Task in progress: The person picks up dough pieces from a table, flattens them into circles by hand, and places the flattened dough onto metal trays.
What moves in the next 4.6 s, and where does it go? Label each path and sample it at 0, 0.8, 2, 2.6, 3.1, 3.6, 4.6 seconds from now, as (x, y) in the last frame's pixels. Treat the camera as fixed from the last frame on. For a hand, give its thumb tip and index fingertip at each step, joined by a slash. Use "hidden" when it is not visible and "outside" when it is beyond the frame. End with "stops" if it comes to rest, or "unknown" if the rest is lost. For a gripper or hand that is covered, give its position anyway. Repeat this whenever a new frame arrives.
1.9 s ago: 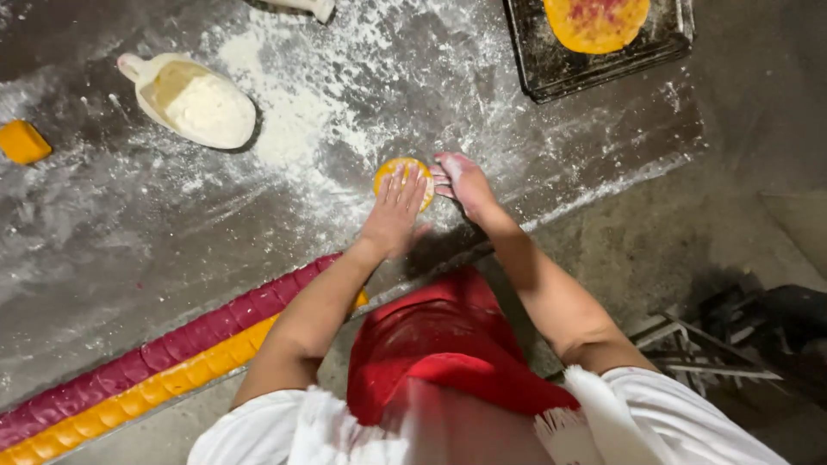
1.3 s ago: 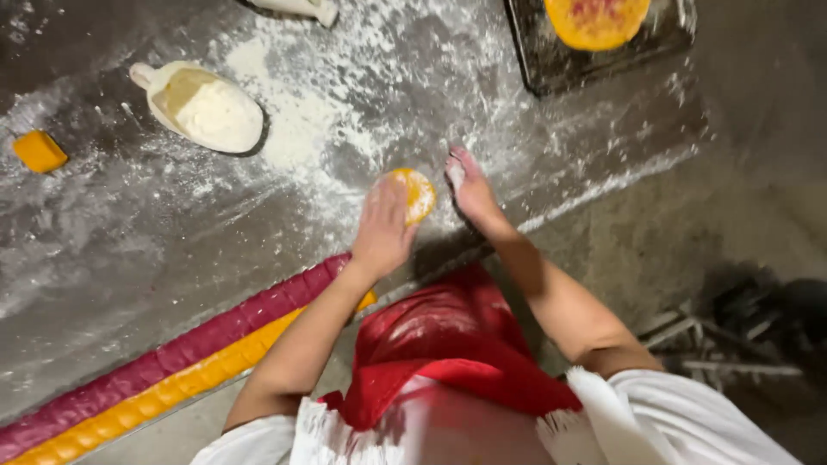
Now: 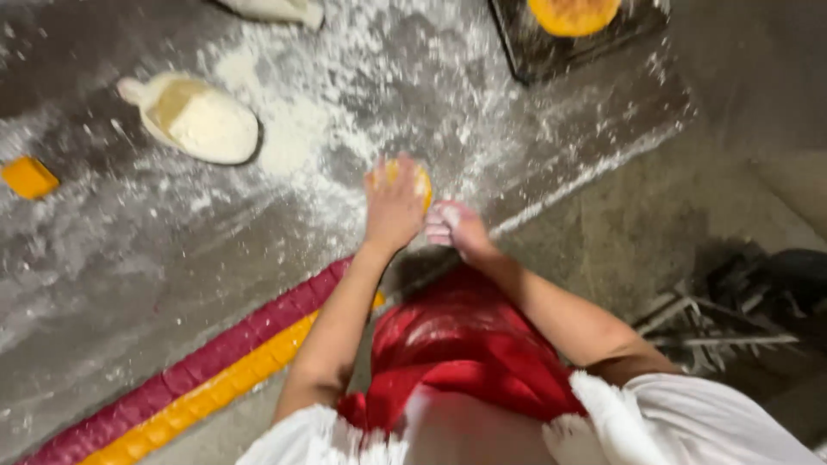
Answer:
yellow dough disc: (399, 187) (393, 175) (379, 177) (384, 178) (364, 180) (368, 180) (370, 213)
left hand: (419, 201)/(405, 164) (419, 203)/(405, 167) (428, 218)/(395, 170) (415, 182)/(382, 151) (324, 188)/(322, 169) (278, 238)/(282, 223) (354, 221)/(357, 207)
right hand: (443, 201)/(437, 200) (431, 169)/(432, 148) (422, 136)/(410, 139) (425, 173)/(411, 142) (385, 250)/(368, 197) (351, 234)/(339, 185) (212, 162)/(192, 155)

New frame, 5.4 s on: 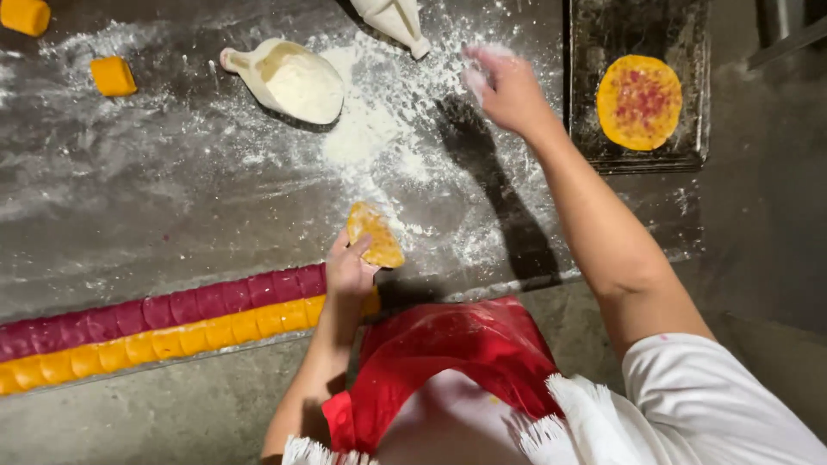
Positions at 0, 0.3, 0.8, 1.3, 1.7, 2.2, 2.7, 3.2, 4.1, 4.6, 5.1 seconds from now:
yellow dough disc: (373, 236) (380, 227) (429, 199) (512, 172) (502, 186) (488, 194) (461, 196) (455, 183) (468, 185) (459, 183) (458, 179)
left hand: (367, 237)/(366, 215) (372, 234)/(365, 212) (424, 201)/(419, 176) (427, 204)/(422, 194) (443, 218)/(432, 199) (511, 248)/(517, 195) (470, 206)/(474, 166) (476, 241)/(475, 194) (462, 189)/(461, 153) (396, 233)/(384, 201) (471, 242)/(477, 192)
right hand: (462, 75)/(460, 50) (417, 149)/(430, 90) (496, 153)/(521, 111) (488, 180)/(514, 137) (492, 181)/(499, 152) (527, 165)/(521, 160) (484, 183)/(485, 164) (530, 158)/(503, 160) (466, 183)/(480, 150) (424, 201)/(438, 157) (534, 189)/(518, 175)

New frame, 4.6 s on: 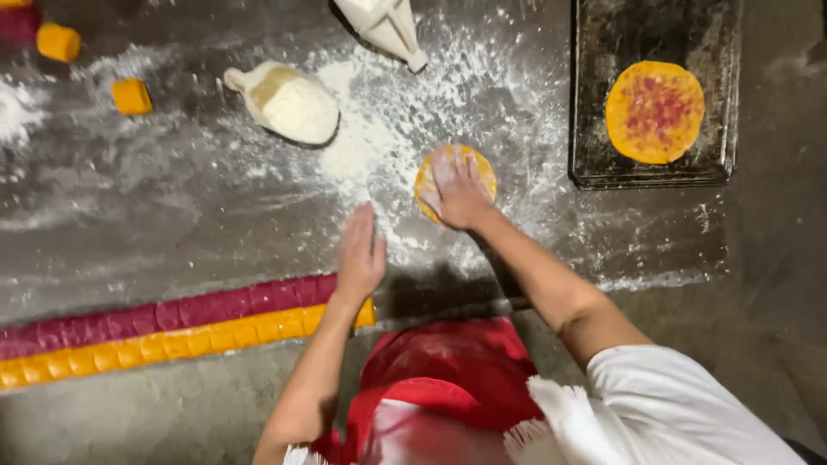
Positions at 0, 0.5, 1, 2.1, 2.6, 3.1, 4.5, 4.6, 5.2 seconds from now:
yellow dough disc: (455, 183) (451, 179) (478, 180) (440, 179) (452, 175) (469, 183) (461, 177) (467, 185) (449, 182)
left hand: (382, 232)/(370, 202) (466, 243)/(472, 192) (517, 224)/(509, 175) (402, 199)/(403, 187) (405, 185)/(405, 178) (438, 207)/(440, 178) (380, 178)/(372, 144) (371, 194)/(361, 161) (445, 211)/(446, 176)
right hand: (419, 201)/(434, 158) (532, 188)/(519, 174) (525, 177)/(518, 164) (421, 250)/(427, 204) (413, 208)/(419, 170) (451, 177)/(463, 139) (444, 188)/(465, 149) (441, 183)/(464, 143) (486, 159)/(488, 140)

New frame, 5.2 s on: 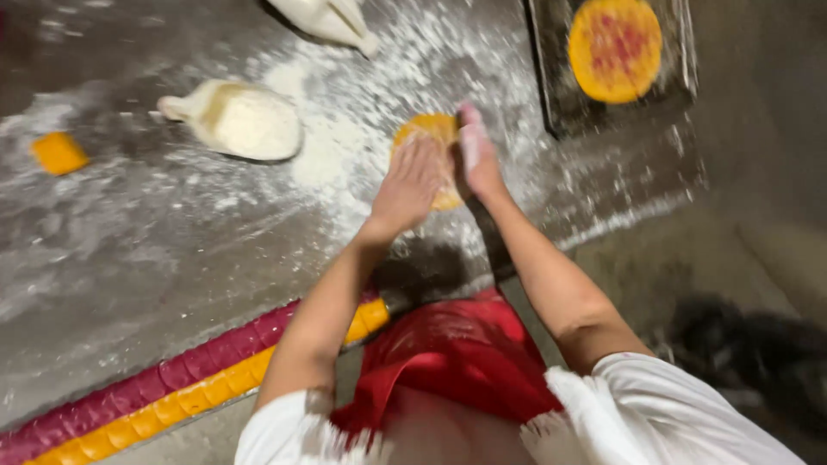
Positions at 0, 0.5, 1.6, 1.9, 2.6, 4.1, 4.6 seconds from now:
left hand: (431, 193)/(427, 156) (483, 208)/(481, 155) (398, 193)/(387, 183) (390, 212)/(383, 200) (351, 189)/(351, 179) (472, 194)/(477, 151) (458, 159)/(454, 122)
right hand: (466, 133)/(465, 112) (516, 161)/(503, 152) (482, 220)/(471, 177) (451, 231)/(436, 187) (403, 194)/(400, 153) (477, 113)/(469, 104) (482, 109)/(499, 80)

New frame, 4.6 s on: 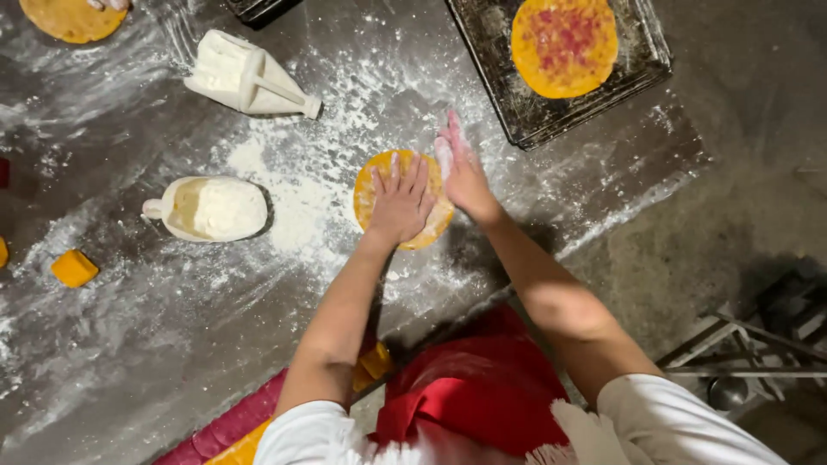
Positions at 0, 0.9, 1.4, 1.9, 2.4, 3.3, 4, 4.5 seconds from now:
yellow dough disc: (403, 199) (387, 192) (394, 185) (538, 20) outside outside outside outside
left hand: (431, 195)/(421, 160) (355, 185)/(342, 181) (371, 193)/(369, 174) (494, 36)/(496, 6) outside outside outside outside
right hand: (437, 146)/(448, 113) (419, 174)/(432, 159) (415, 185)/(399, 160) (575, 25)/outside outside outside outside outside

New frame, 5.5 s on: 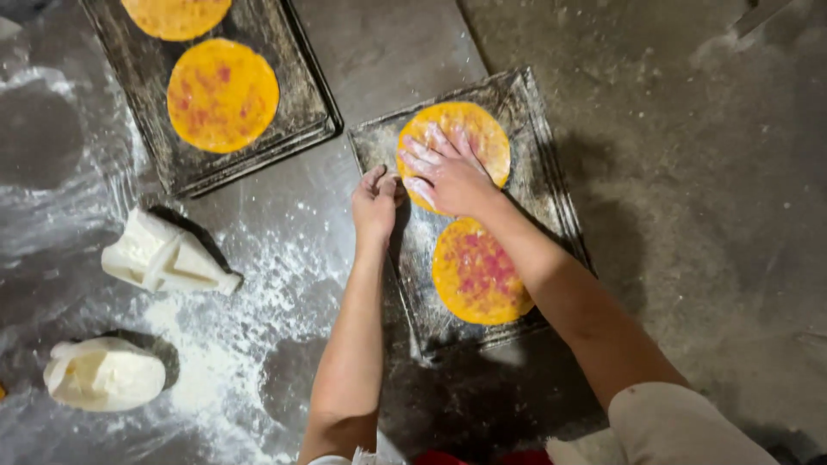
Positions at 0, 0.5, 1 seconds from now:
yellow dough disc: (454, 156) (459, 167) (431, 194)
left hand: (389, 177)/(384, 166) (388, 136)/(384, 118) (358, 322)/(359, 312)
right hand: (413, 184)/(405, 148) (413, 186)/(415, 139) (528, 225)/(536, 205)

